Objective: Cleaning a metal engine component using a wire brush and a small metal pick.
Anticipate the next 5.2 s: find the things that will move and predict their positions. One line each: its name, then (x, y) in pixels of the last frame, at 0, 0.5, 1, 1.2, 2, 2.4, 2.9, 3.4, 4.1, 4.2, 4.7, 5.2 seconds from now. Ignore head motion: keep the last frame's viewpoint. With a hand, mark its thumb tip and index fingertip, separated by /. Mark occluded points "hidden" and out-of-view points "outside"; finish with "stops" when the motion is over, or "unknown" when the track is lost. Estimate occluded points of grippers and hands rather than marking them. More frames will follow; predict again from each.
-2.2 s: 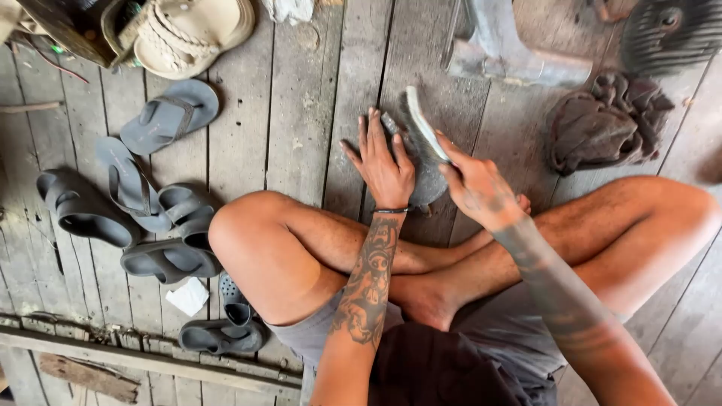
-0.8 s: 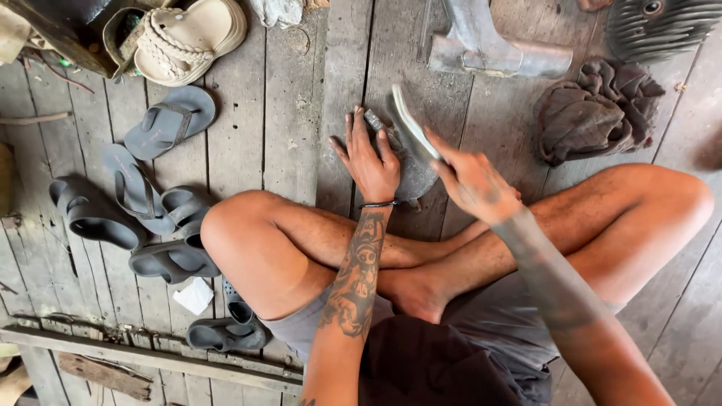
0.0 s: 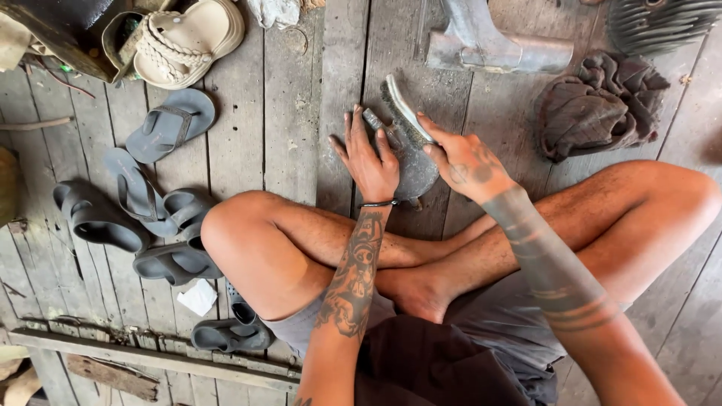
wire brush with red handle: (411, 117) (433, 149) (433, 160) (405, 123) (407, 116) (400, 120) (414, 134) (428, 154) (398, 116) (428, 144) (427, 148) (409, 129)
right hand: (430, 147)/(417, 114) (456, 179)/(441, 141) (460, 199)/(449, 162) (424, 156)/(413, 121) (424, 146)/(419, 111) (420, 146)/(410, 117) (449, 167)/(426, 132) (456, 188)/(443, 163) (435, 141)/(418, 117) (468, 175)/(444, 143) (455, 177)/(445, 151) (446, 159)/(421, 128)

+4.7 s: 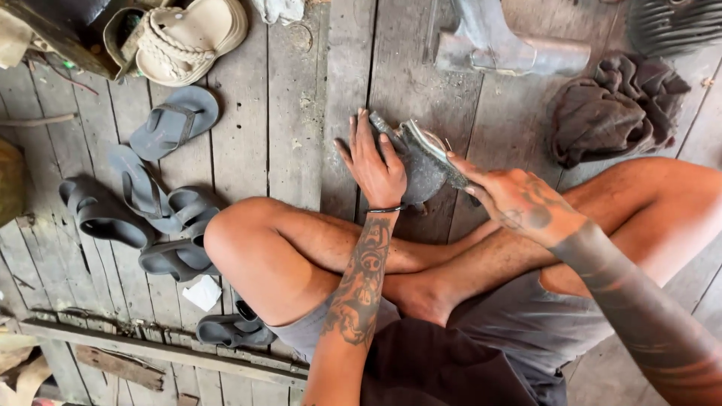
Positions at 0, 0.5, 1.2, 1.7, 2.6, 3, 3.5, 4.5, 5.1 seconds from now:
wire brush with red handle: (435, 152) (417, 132) (490, 149) (515, 130) (496, 120) (483, 137) (482, 125) (435, 138) (433, 132)
round metal engine cover with pipe stub: (420, 173) (419, 173) (412, 174) (455, 165) (429, 187) (420, 172) (429, 171) (414, 174) (408, 173)
left hand: (380, 135)/(365, 111) (379, 135)/(364, 111) (385, 138)/(366, 122) (436, 182)/(439, 176) (438, 205)/(423, 166) (435, 194)/(409, 160) (431, 183)/(424, 158) (434, 177)/(413, 150) (429, 177)/(408, 149)
right hand: (464, 184)/(455, 156) (455, 164)/(430, 131) (514, 187)/(504, 147) (532, 177)/(535, 133) (489, 166)/(490, 164) (473, 175)/(473, 168) (470, 160)/(472, 158) (442, 171)/(451, 175) (435, 167)/(447, 167)

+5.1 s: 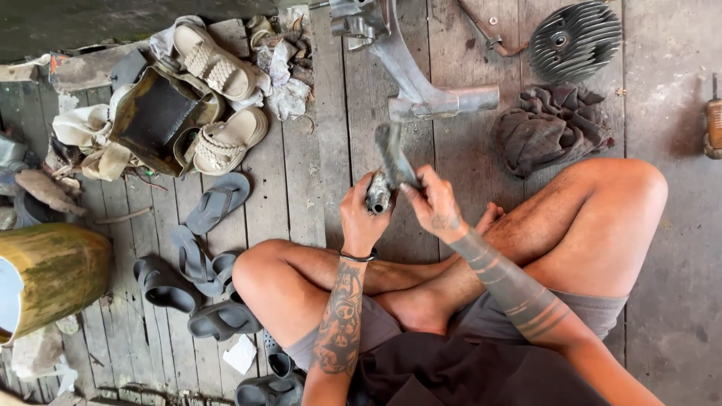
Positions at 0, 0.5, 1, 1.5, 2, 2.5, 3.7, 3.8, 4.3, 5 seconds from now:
wire brush with red handle: (396, 160) (411, 147) (410, 137) (405, 139) (420, 137) (416, 136) (415, 130) (410, 147) (411, 131) (414, 137)
round metal engine cover with pipe stub: (379, 192) (387, 189) (388, 185) (382, 183) (388, 182) stops
right hand: (404, 187)/(414, 185) (409, 181)/(412, 182) (412, 172)/(417, 174) (407, 174)/(412, 175) (414, 170)/(417, 172) (412, 168)/(417, 171) (412, 164)/(418, 168) (409, 182)/(416, 185) (409, 168)/(417, 172) (410, 171)/(417, 175)

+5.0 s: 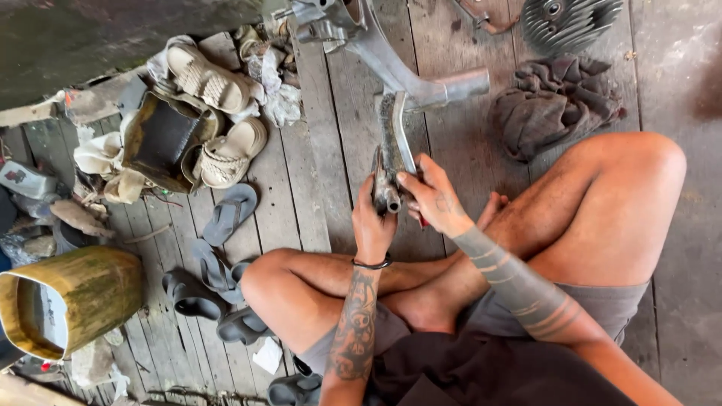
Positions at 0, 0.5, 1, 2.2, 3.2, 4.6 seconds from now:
wire brush with red handle: (398, 138) (403, 135) (400, 129) (439, 125) (409, 174) (407, 169)
round metal engine cover with pipe stub: (384, 183) (385, 181) (385, 183) (371, 189) (348, 216) (357, 212)
left hand: (389, 196)/(369, 172) (392, 188)/(374, 166) (391, 197)/(373, 174) (383, 205)/(360, 185) (314, 223)/(334, 222) (327, 222)/(337, 223)
right hand: (397, 173)/(405, 176) (400, 172)/(409, 173) (402, 163)/(408, 162) (439, 154)/(440, 154) (424, 197)/(421, 200) (420, 190)/(413, 188)

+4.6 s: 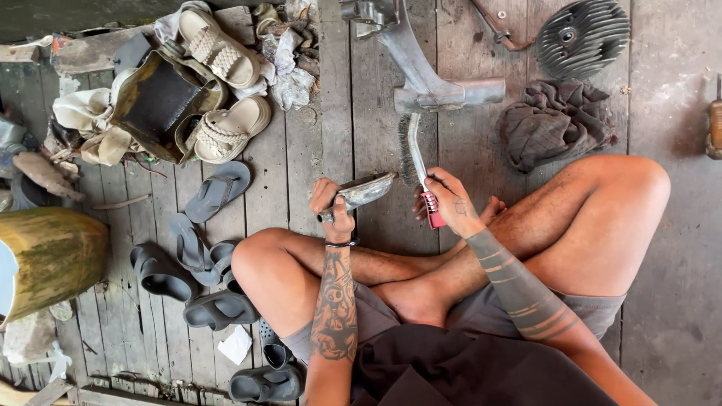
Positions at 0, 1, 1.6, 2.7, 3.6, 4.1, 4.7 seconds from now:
wire brush with red handle: (415, 160) (406, 160) (422, 147) (404, 172) stops
round metal engine cover with pipe stub: (365, 192) (371, 189) (375, 187) stops
left hand: (337, 196)/(343, 201) (347, 195)/(350, 203) (353, 193)/(356, 200) (363, 194)/(364, 200) stops
right hand: (426, 181)/(418, 179) (428, 184)/(420, 180) (436, 175)/(430, 171) (418, 163)/(424, 172) (417, 168)/(425, 170) (422, 161)/(430, 166) (416, 165)/(424, 171)

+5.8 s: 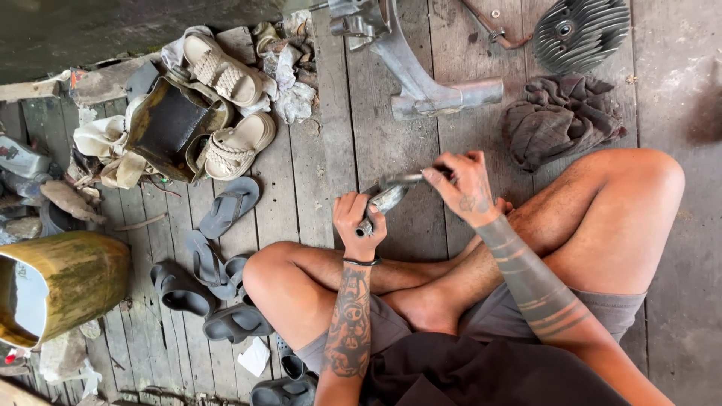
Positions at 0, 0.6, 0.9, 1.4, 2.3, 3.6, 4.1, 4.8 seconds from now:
wire brush with red handle: (406, 179) (405, 180) (403, 184) (418, 171) (421, 171) (405, 172) (408, 173) (409, 177)
round metal engine cover with pipe stub: (387, 200) (391, 201) (389, 201) (387, 197) (385, 196) (367, 201) stops
left hand: (371, 204)/(373, 210) (378, 205)/(378, 209) (377, 206)/(376, 209) (372, 205)/(373, 210) (370, 205)/(372, 208) (340, 209)/(353, 211) stops
right hand: (423, 170)/(431, 175) (423, 170)/(430, 176) (422, 173)/(428, 178) (427, 165)/(435, 171) (432, 166)/(444, 169) (422, 200)/(419, 196) (427, 199)/(425, 193) (430, 201)/(426, 196)

